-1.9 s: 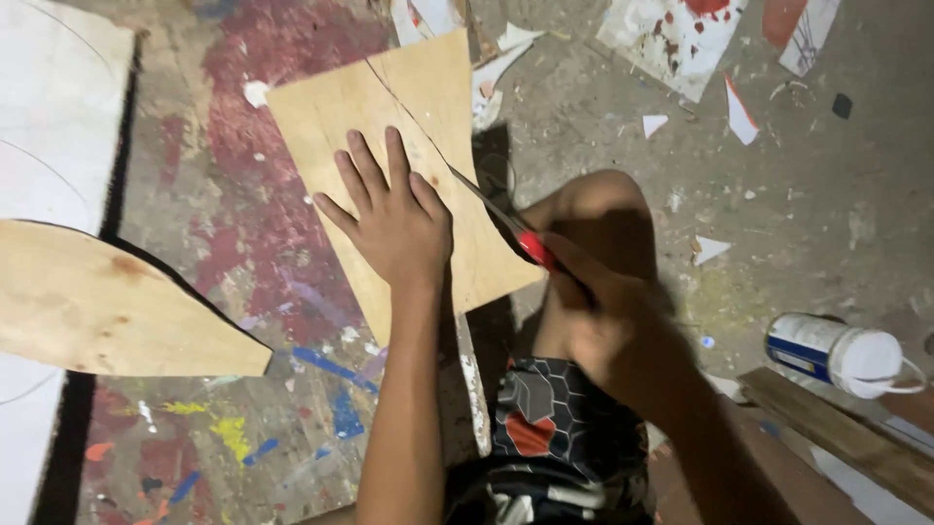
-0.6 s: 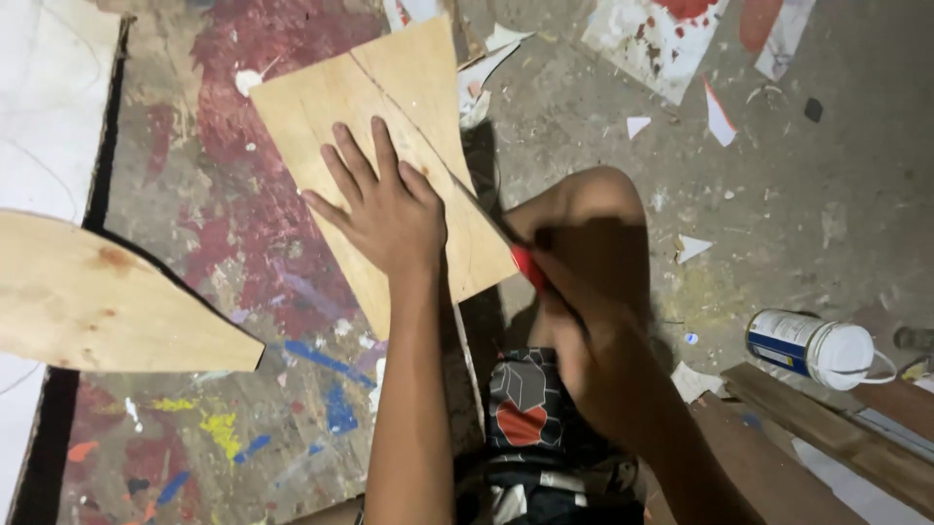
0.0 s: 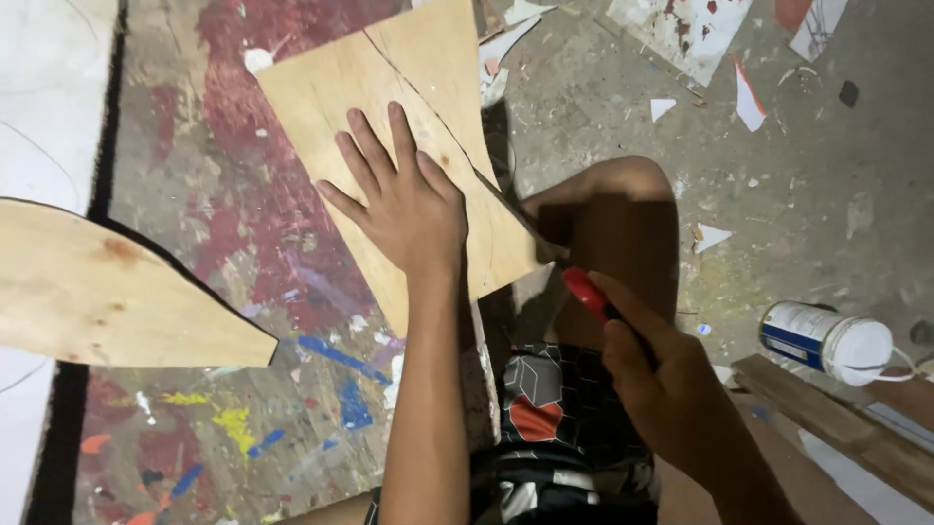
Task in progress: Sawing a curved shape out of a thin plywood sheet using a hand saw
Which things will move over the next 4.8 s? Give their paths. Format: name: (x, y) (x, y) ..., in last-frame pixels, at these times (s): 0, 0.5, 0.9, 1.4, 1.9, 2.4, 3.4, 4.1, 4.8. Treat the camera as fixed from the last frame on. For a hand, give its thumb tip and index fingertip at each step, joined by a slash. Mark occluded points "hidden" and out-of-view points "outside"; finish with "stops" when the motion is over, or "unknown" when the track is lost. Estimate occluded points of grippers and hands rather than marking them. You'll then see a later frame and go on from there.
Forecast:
hand saw with red and black handle: (574, 279) (534, 240) (510, 209) (488, 186) (599, 310) (486, 182) (534, 245) (503, 216) (500, 196)
thin plywood sheet: (397, 157) (397, 157) (408, 160) (384, 158) (388, 161) (384, 152) (381, 157) (381, 155) (366, 150)
left hand: (419, 152)/(391, 103) (422, 150)/(392, 103) (435, 156)/(409, 103) (414, 153)/(379, 102) (409, 145)/(372, 100) (406, 143)/(368, 96) (408, 142)/(368, 99) (404, 140)/(362, 99) (423, 174)/(389, 125)
right hand: (610, 335)/(590, 276) (553, 275)/(534, 235) (528, 238)/(514, 197) (508, 218)/(493, 173) (652, 384)/(625, 313) (501, 207)/(482, 169) (567, 300)/(535, 238) (523, 239)/(508, 205) (522, 219)/(505, 187)

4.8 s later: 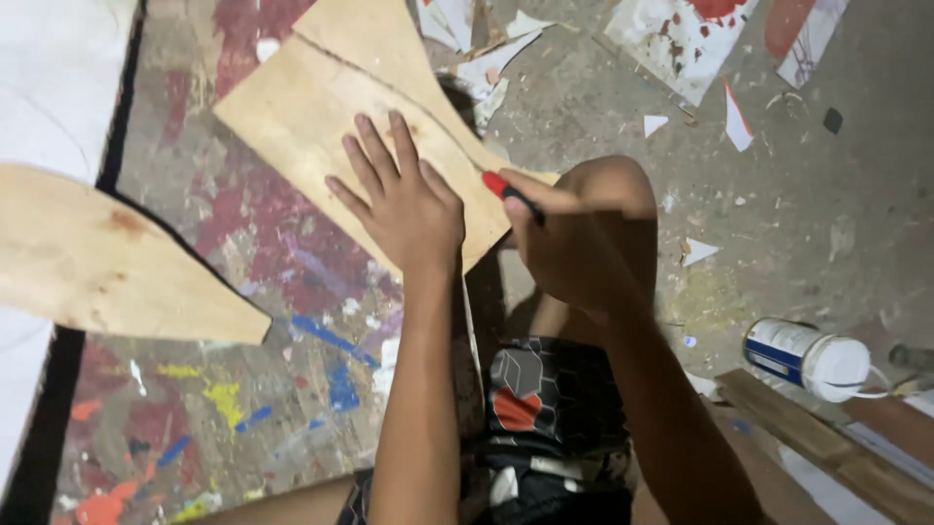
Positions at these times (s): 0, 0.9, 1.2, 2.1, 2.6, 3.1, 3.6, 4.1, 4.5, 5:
hand saw with red and black handle: (495, 182) (503, 194) (508, 191) (546, 241) (545, 229) (531, 221) (543, 219) (577, 276) (517, 203) (496, 173)
thin plywood sheet: (371, 134) (366, 128) (386, 125) (379, 134) (379, 134) (379, 134) (379, 134) (379, 134) (385, 132) (360, 150)
left hand: (423, 161)/(394, 112) (422, 155)/(376, 116) (430, 156)/(387, 111) (430, 162)/(395, 111) (430, 158)/(391, 112) (430, 156)/(391, 111) (433, 154)/(391, 106) (430, 156)/(392, 108) (429, 150)/(386, 106) (447, 178)/(404, 125)
right hand: (515, 205)/(500, 175) (523, 213)/(509, 192) (526, 215)/(511, 195) (573, 286)/(553, 234) (568, 255)/(538, 220) (551, 242)/(530, 207) (567, 241)/(540, 219) (614, 328)/(589, 272) (536, 220)/(519, 194) (506, 196)/(491, 161)

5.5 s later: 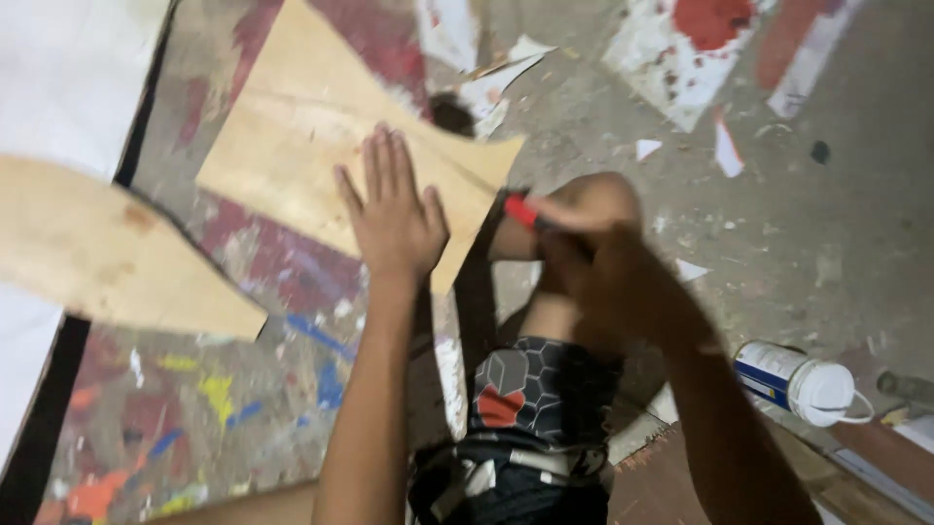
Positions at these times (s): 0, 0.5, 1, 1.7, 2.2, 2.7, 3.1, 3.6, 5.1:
hand saw with red and black handle: (517, 209) (562, 261) (571, 235) (490, 205) (469, 185) (501, 211) (554, 254) (549, 231) (536, 277)
right hand: (541, 241)/(526, 223) (597, 314)/(573, 261) (613, 283)/(587, 237) (510, 234)/(490, 201) (480, 202)/(473, 176) (523, 246)/(506, 203) (591, 304)/(572, 252) (588, 273)/(560, 225) (558, 312)/(530, 258)

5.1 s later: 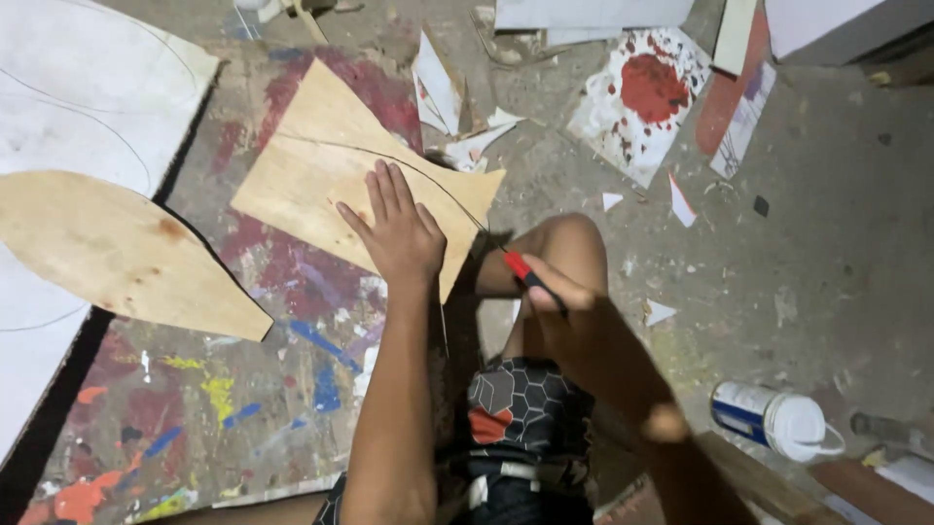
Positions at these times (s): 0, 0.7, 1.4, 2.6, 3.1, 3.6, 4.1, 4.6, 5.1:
hand saw with red and black handle: (514, 261) (478, 226) (466, 208) (467, 207) (462, 210) (531, 268) (464, 206) (454, 200) (474, 213)
left hand: (422, 209)/(394, 167) (423, 205)/(398, 166) (426, 210)/(398, 166) (425, 202)/(394, 163) (424, 202)/(399, 161) (414, 196)/(390, 158) (414, 194)/(388, 156) (419, 196)/(394, 157) (427, 198)/(413, 156)
right hand: (532, 286)/(509, 249) (487, 238)/(469, 224) (463, 215)/(457, 205) (480, 216)/(463, 206) (465, 231)/(464, 202) (569, 310)/(549, 275) (479, 212)/(467, 200) (456, 222)/(452, 193) (481, 227)/(476, 203)

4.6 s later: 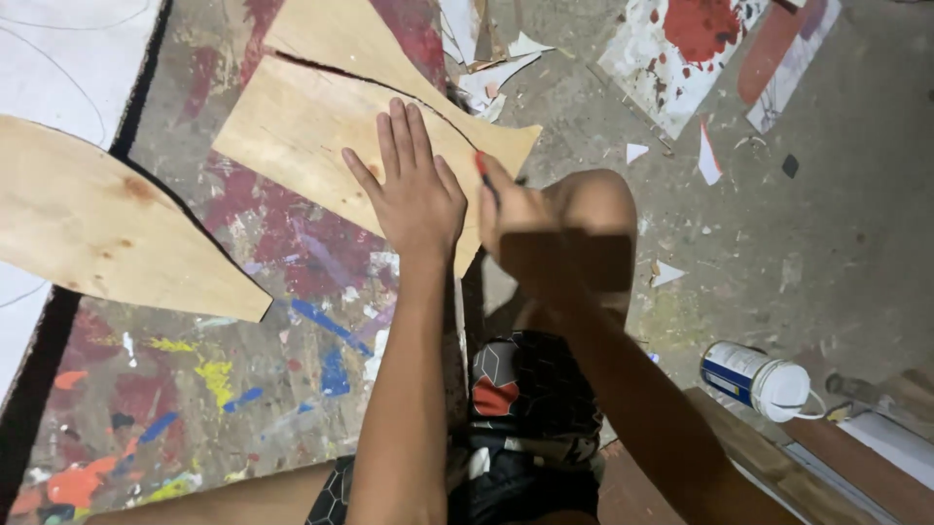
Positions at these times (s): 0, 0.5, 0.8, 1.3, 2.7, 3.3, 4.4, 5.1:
hand saw with red and black handle: (482, 165) (509, 187) (516, 245) (514, 210) (507, 169) (557, 246) (544, 223) (567, 264)
thin plywood sheet: (356, 149) (377, 135) (376, 140) (376, 141) (371, 157) (365, 157) (365, 157) (358, 219)
narrow curved plywood offcut: hidden hidden hidden hidden (408, 60) (408, 60) (438, 44) (448, 53)
left hand: (439, 155)/(410, 104) (448, 157)/(432, 103) (447, 157)/(431, 105) (443, 157)/(425, 106) (434, 150)/(416, 105) (432, 148)/(413, 103) (428, 158)/(400, 109) (416, 225)/(403, 193)
right hand: (484, 193)/(479, 154) (517, 207)/(511, 173) (518, 299)/(519, 244) (512, 244)/(517, 240) (516, 185)/(510, 157) (580, 292)/(571, 249) (562, 256)/(553, 237) (580, 302)/(586, 268)

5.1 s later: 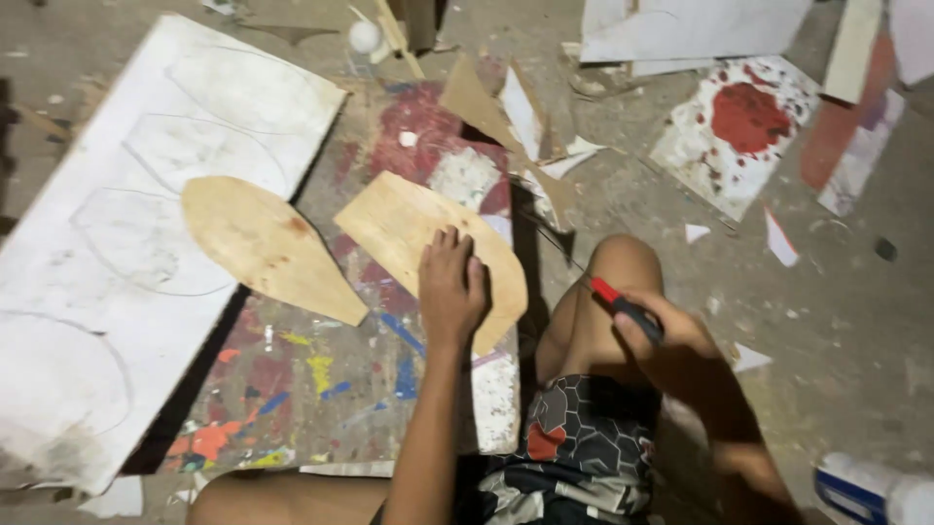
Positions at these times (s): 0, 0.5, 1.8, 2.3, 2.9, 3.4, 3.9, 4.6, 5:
hand saw with red and black handle: (600, 287) (588, 183) (627, 214) (625, 208) (607, 179) (616, 186) (708, 231) (572, 257) (566, 266)
thin plywood sheet: (435, 257) (438, 257) (440, 257) (476, 275) (467, 271) (441, 226) (477, 260) (483, 269) (481, 269)
narrow curved plywood offcut: (505, 137) outside hidden hidden hidden hidden hidden hidden hidden
left hand: (478, 257)/(470, 235) (461, 259)/(449, 222) (529, 292)/(511, 239) (572, 309)/(547, 250) (455, 232)/(422, 198) (370, 278)/(364, 287) (449, 299)/(424, 286) (513, 213)/(498, 175) (514, 223)/(505, 183)
right hand: (612, 318)/(618, 292) (591, 232)/(605, 202) (627, 259)/(642, 237) (626, 254)/(639, 229) (609, 217)/(622, 195) (619, 224)/(625, 207) (701, 271)/(715, 255) (581, 305)/(575, 290) (579, 304)/(576, 284)

